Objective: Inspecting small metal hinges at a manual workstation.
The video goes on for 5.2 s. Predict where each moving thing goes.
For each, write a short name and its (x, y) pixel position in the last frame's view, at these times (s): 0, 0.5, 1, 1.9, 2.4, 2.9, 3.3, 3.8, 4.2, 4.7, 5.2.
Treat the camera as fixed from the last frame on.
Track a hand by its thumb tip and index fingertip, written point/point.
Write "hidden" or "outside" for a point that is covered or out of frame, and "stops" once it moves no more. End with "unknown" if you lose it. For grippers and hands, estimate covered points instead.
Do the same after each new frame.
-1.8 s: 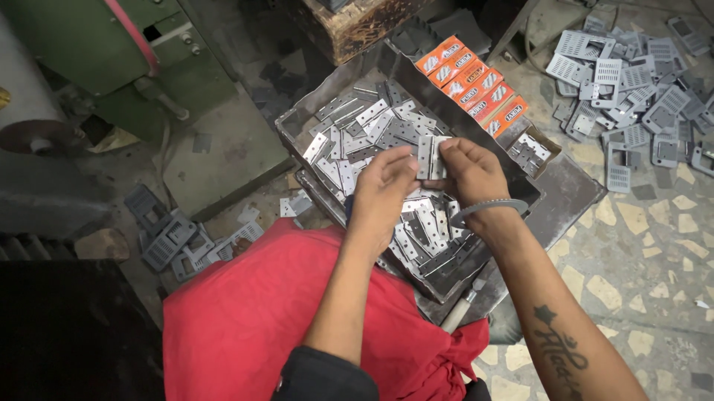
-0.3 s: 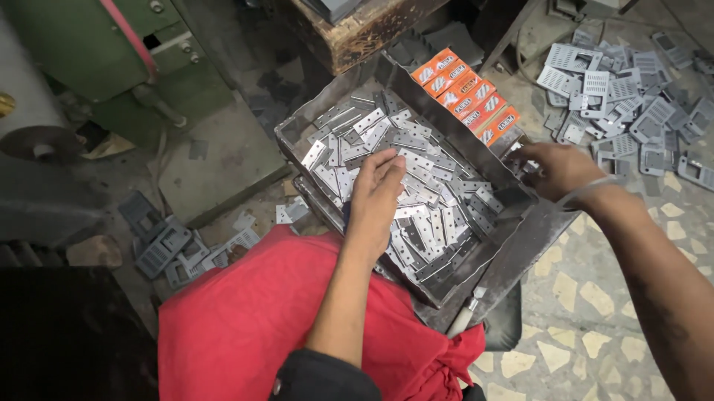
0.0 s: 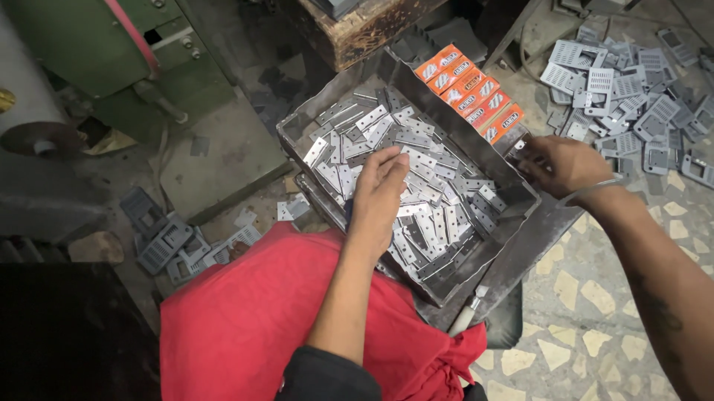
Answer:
stack of steel hinges: hidden hidden hidden hidden hidden (515, 149) (515, 148) (452, 144) (386, 158) (392, 167) (391, 165)
left hand: (403, 163)/(401, 151) (404, 161)/(402, 151) (404, 163)/(403, 151) (402, 163)/(401, 153) (400, 163)/(400, 152) (402, 163)/(401, 153) (402, 162)/(401, 152) (400, 157)/(406, 153) (384, 154)/(396, 150) (396, 156)/(394, 146) (394, 155)/(402, 151)
right hand: (525, 168)/(523, 154) (521, 173)/(527, 134) (532, 166)/(522, 145) (528, 163)/(525, 148) (533, 169)/(525, 149) (530, 158)/(530, 148) (529, 159)/(534, 147) (457, 144)/(456, 137) (392, 174)/(396, 152) (408, 150)/(401, 141) (421, 148)/(407, 143)

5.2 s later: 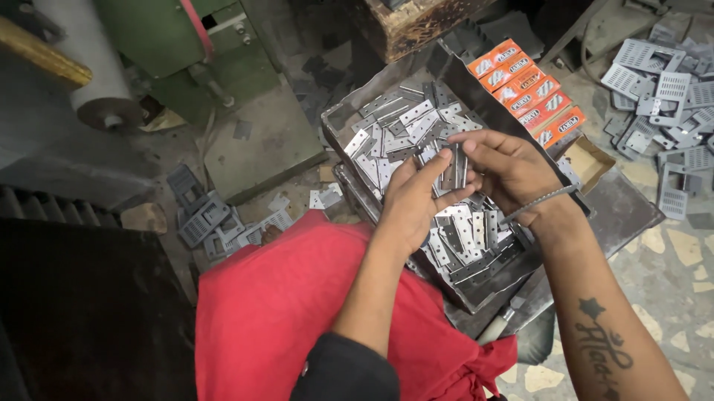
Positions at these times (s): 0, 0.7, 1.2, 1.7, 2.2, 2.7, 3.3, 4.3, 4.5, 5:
small steel hinge: hidden (459, 163) (493, 140) (461, 164) (460, 157) (461, 157) (463, 156) (469, 154) (471, 156) (460, 158)
left hand: (442, 153)/(449, 150) (462, 165)/(463, 152) (442, 166)/(449, 145) (453, 162)/(459, 152) (465, 170)/(462, 151) (462, 170)/(464, 155) (462, 169)/(461, 154) (466, 172)/(458, 152) (465, 171)/(462, 155) (447, 160)/(446, 144)
right hand: (471, 148)/(455, 141) (476, 138)/(467, 127) (508, 127)/(498, 113) (471, 150)/(457, 149) (472, 145)/(460, 146) (470, 146)/(459, 149) (472, 146)/(458, 146) (476, 160)/(463, 145) (473, 160)/(461, 151) (479, 142)/(472, 149)

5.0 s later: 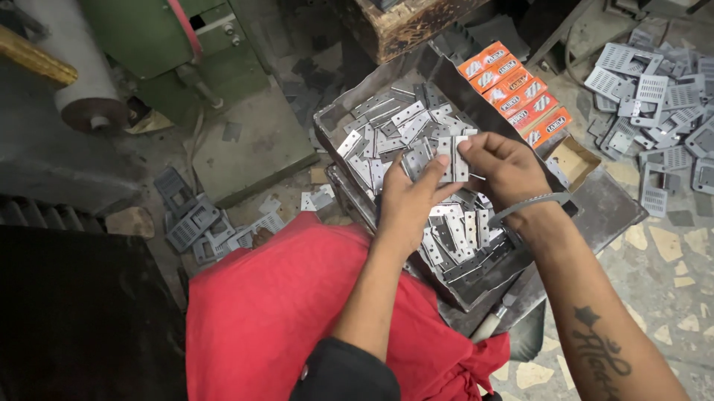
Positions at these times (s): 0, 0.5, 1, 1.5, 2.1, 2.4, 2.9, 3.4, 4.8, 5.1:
small steel hinge: (452, 158) (470, 147) (459, 155) (455, 160) (481, 141) (475, 153) (458, 156) (464, 154) (456, 165) (461, 163)
left hand: (440, 160)/(438, 144) (443, 160)/(445, 151) (444, 161)/(452, 155) (446, 162)/(446, 155) (434, 164)/(438, 149) (438, 162)/(439, 148) (449, 164)/(455, 154) (451, 165)/(454, 153) (438, 160)/(442, 147) (449, 165)/(455, 155)
right hand: (471, 142)/(464, 149) (485, 137)/(480, 124) (470, 145)/(460, 148) (458, 147)/(452, 151) (497, 126)/(485, 124) (485, 136)/(476, 130) (469, 144)/(460, 150) (475, 140)/(460, 145) (461, 146)/(456, 149) (469, 138)/(459, 144)

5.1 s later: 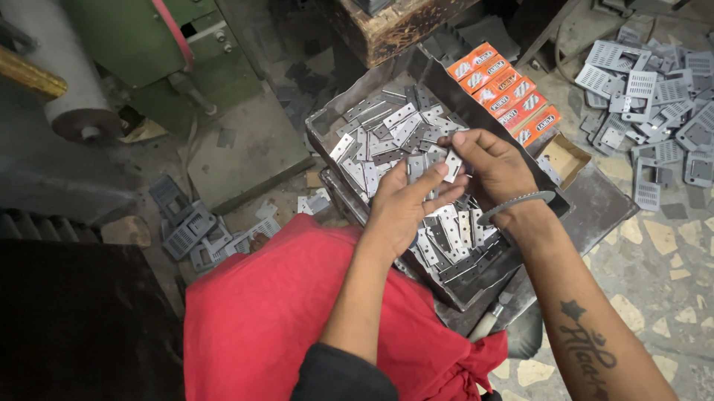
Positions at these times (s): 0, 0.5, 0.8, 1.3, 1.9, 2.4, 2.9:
small steel hinge: (452, 164) (451, 157) (449, 156) (444, 156) (472, 150) (445, 168) (444, 161)
left hand: (440, 166)/(445, 156) (434, 163)/(440, 153) (439, 166)/(444, 154) (448, 169)/(445, 154) (431, 164)/(432, 146) (432, 161)/(438, 151) (443, 171)/(450, 157)
right hand: (458, 138)/(450, 145) (463, 139)/(451, 144) (461, 138)/(446, 142) (453, 142)/(444, 143) (475, 146)/(472, 119) (454, 155)/(436, 153) (454, 143)/(448, 151)

